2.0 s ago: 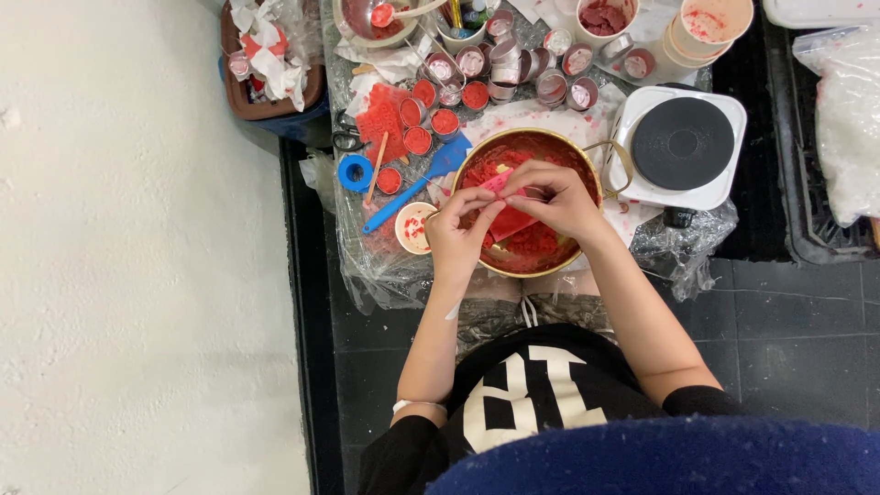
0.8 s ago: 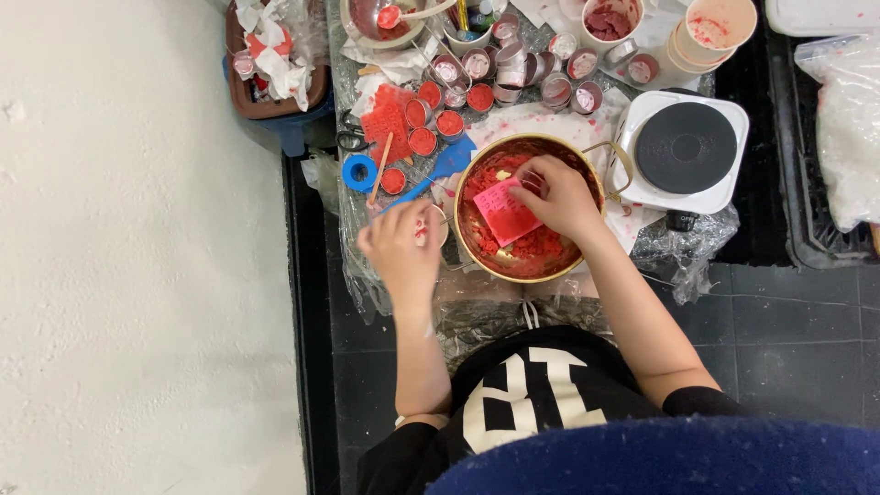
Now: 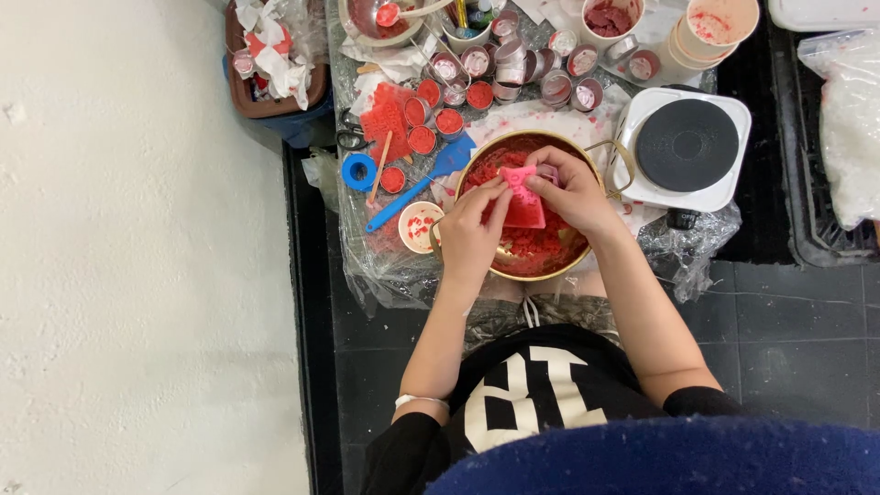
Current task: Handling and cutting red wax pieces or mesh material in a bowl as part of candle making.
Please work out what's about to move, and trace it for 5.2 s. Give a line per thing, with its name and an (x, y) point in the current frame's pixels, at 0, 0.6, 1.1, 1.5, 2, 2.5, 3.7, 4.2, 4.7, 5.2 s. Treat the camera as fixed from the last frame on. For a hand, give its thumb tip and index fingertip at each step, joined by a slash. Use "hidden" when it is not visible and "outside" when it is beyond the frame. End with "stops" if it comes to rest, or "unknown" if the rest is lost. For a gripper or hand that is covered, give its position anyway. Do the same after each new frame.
pink silicone mold: (521, 197) (514, 188) (509, 182) (509, 182) (511, 180) (502, 171) (500, 170) (499, 167) (501, 179) (500, 180)
thin red wax sheet: (524, 213) (520, 207) (524, 203) (523, 204) (518, 198) (505, 197) stops
slim purple craft tool: (547, 172) (553, 169) (557, 174) (559, 175) (559, 171) (537, 183) (534, 183) (532, 185) (540, 173) (543, 169)
left hand: (511, 196)/(502, 187) (520, 200)/(506, 178) (511, 194)/(499, 182) (511, 195)/(501, 186) (490, 189)/(490, 183) (486, 187)/(487, 183) (489, 188)/(490, 173) (504, 192)/(502, 182) (471, 196)/(470, 181) (416, 226)/(413, 220)
right hand: (526, 181)/(526, 171) (533, 168)/(532, 162) (522, 188)/(524, 172) (523, 189)/(530, 175) (523, 183)/(531, 169) (512, 192)/(514, 178) (509, 190)/(507, 185) (514, 193)/(512, 189) (525, 169)/(520, 156) (523, 174)/(523, 157)

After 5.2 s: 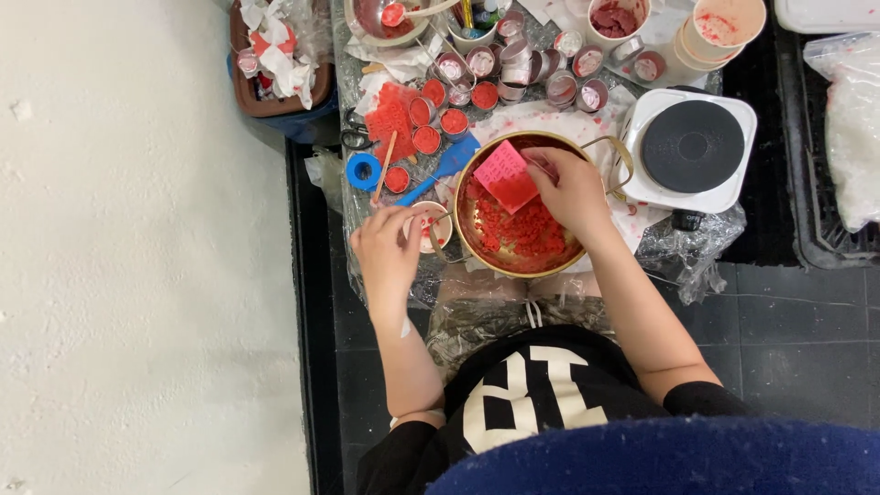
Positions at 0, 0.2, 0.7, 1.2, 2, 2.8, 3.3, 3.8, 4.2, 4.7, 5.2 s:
thin red wax sheet: (514, 190) (516, 191) (515, 199) (520, 200) hidden (491, 203) (491, 200) (493, 197) (494, 194) (496, 191) (498, 186)
slim purple craft tool: (551, 165) (552, 163) (547, 167) (548, 167) (541, 179) (535, 187) (536, 188) (530, 188) (532, 184) (542, 180) (546, 180)
left hand: (423, 220)/(420, 214) (475, 206)/(470, 196) (518, 197)/(509, 177) (517, 196)/(514, 179) (497, 187)/(491, 181) (505, 199)/(494, 193) (502, 201)/(494, 194) (497, 199)/(489, 194) (499, 201)/(491, 195) (493, 199)/(489, 194) (493, 197)/(493, 188)
right hand: (531, 170)/(531, 153) (530, 168)/(524, 163) (527, 176)/(521, 178) (529, 177)/(524, 154) (516, 195)/(515, 185) (513, 199)/(512, 196) (517, 201)/(521, 198) (514, 202)/(506, 190) (510, 200)/(503, 184) (518, 196)/(506, 168) (528, 192)/(514, 177)

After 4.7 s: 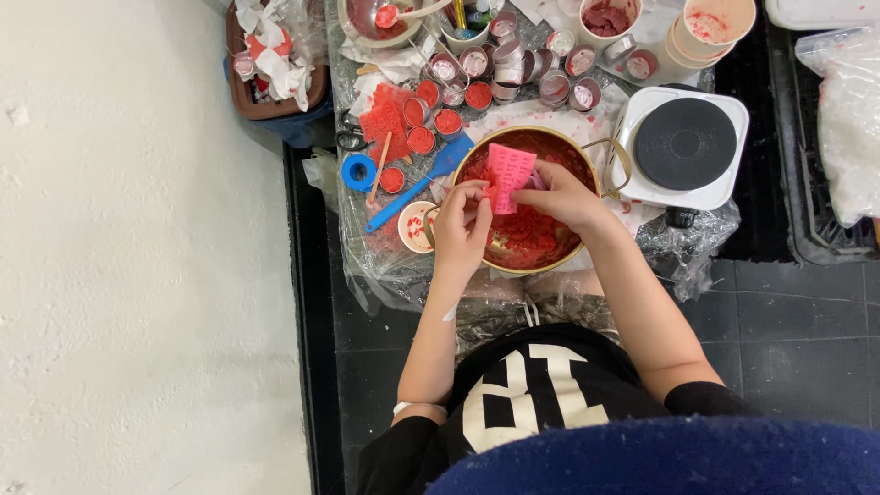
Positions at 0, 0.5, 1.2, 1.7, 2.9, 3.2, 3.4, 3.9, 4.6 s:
thin red wax sheet: (490, 193) (492, 188) (483, 183) (475, 181) (502, 178) (507, 177) (514, 175) (525, 158) (529, 157)
slim purple craft tool: (536, 180) (540, 180) (544, 181) hidden hidden hidden hidden (552, 167) (549, 171)
left hand: (487, 201)/(483, 196) (487, 198)/(487, 189) (488, 195)/(481, 181) (471, 190)/(470, 178) (505, 181)/(493, 161) (491, 181)/(494, 168) (489, 181)/(490, 172) (508, 187)/(509, 179) (505, 183)/(509, 176)
right hand: (513, 197)/(499, 169) (522, 193)/(508, 178) (510, 190)/(504, 175) (517, 184)/(531, 190) (530, 170)/(525, 159) (531, 163)/(527, 158) (536, 159)/(531, 153) (528, 167)/(519, 153) (522, 177)/(514, 165)

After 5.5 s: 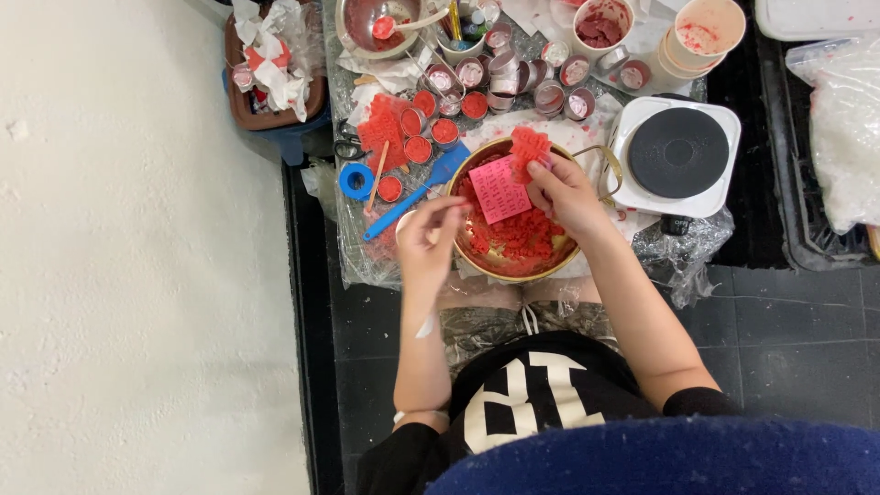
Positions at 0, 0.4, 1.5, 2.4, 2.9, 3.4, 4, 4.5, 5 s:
thin red wax sheet: (528, 153) (521, 164) (513, 187) (475, 186) (480, 184) (487, 178) (492, 180) (495, 180) (499, 176)
left hand: (458, 212)/(460, 200) (421, 231)/(421, 224) (494, 196)/(488, 193) (448, 188)/(451, 181) (488, 197)/(475, 181) (480, 194)/(477, 181) (489, 195)/(481, 181) (490, 196)/(483, 180) (495, 200)/(483, 180)
right hand: (534, 163)/(526, 174) (525, 174)/(513, 157) (509, 192)/(503, 180) (512, 192)/(503, 187) (511, 193)/(507, 186) (509, 194)/(505, 180) (503, 198)/(496, 179) stops

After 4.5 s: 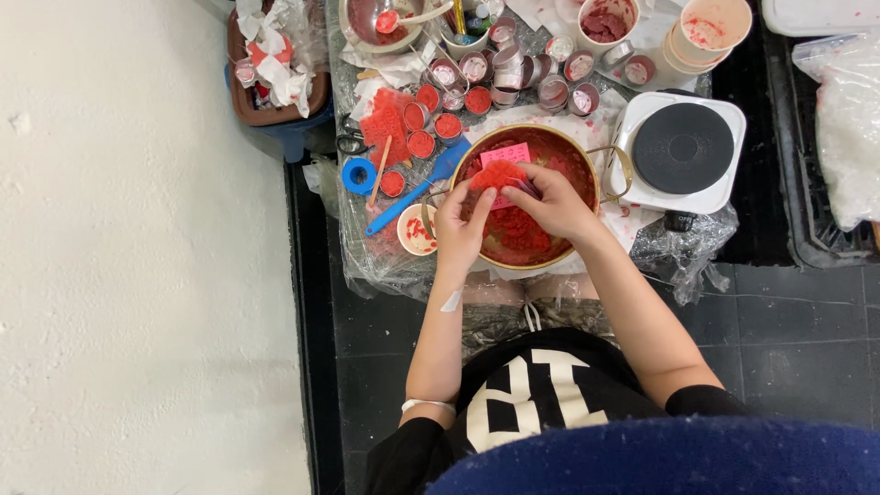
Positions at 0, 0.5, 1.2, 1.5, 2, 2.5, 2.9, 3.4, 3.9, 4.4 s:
thin red wax sheet: (498, 176) (502, 172) (501, 172) (499, 174) (495, 181) (504, 166) (498, 178) (488, 175) (392, 164) (393, 154)
left hand: (492, 192)/(486, 176) (497, 196)/(486, 176) (499, 195)/(490, 189) (498, 194)/(489, 188) (495, 194)/(488, 187) (496, 201)/(488, 198) (495, 197)/(485, 187) (485, 196)/(482, 191) (389, 177)/(380, 186) (437, 184)/(420, 160)
right hand: (505, 192)/(498, 178) (508, 189)/(500, 175) (509, 187)/(502, 174) (508, 191)/(503, 185) (504, 197)/(510, 195) (512, 187)/(507, 181) (511, 189)/(505, 183) (521, 170)/(518, 177) (523, 172)/(528, 153) (530, 180)/(531, 164)

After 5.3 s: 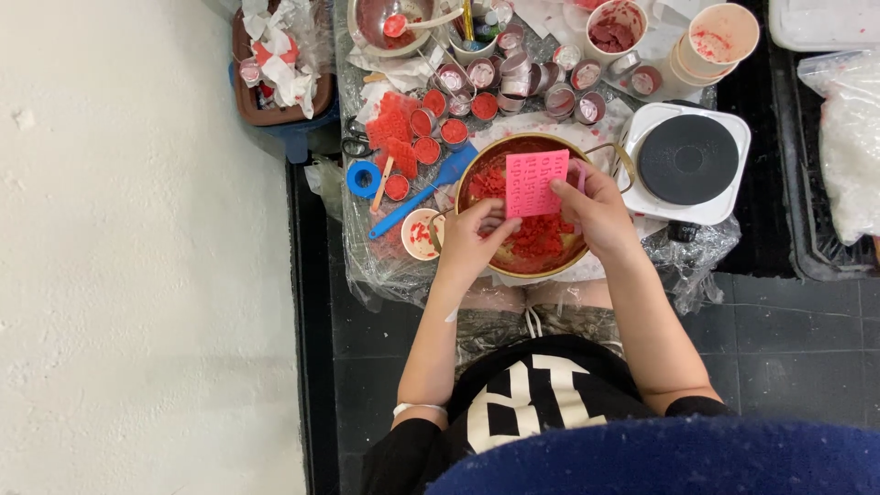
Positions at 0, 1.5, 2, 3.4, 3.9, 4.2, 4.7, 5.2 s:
pink silicone mold: (536, 183) (531, 199) (528, 202) (560, 186) (552, 198) (546, 194) (568, 190) (567, 196)
slim purple craft tool: (580, 180) (562, 214) (553, 213) (611, 192) (606, 193) (613, 197) (624, 187) (620, 186)
left hand: (517, 219)/(513, 204) (524, 207)/(525, 188) (519, 200)/(521, 192) (516, 218)/(502, 215) (520, 218)/(510, 213) (515, 219)/(498, 217) (522, 228)/(519, 217) (535, 232)/(530, 220)
right hand: (557, 181)/(550, 168) (535, 213)/(537, 197) (530, 214)/(532, 200) (582, 184)/(577, 176) (578, 190)/(577, 169) (588, 184)/(580, 179) (607, 173)/(592, 172) (601, 174)/(588, 177)

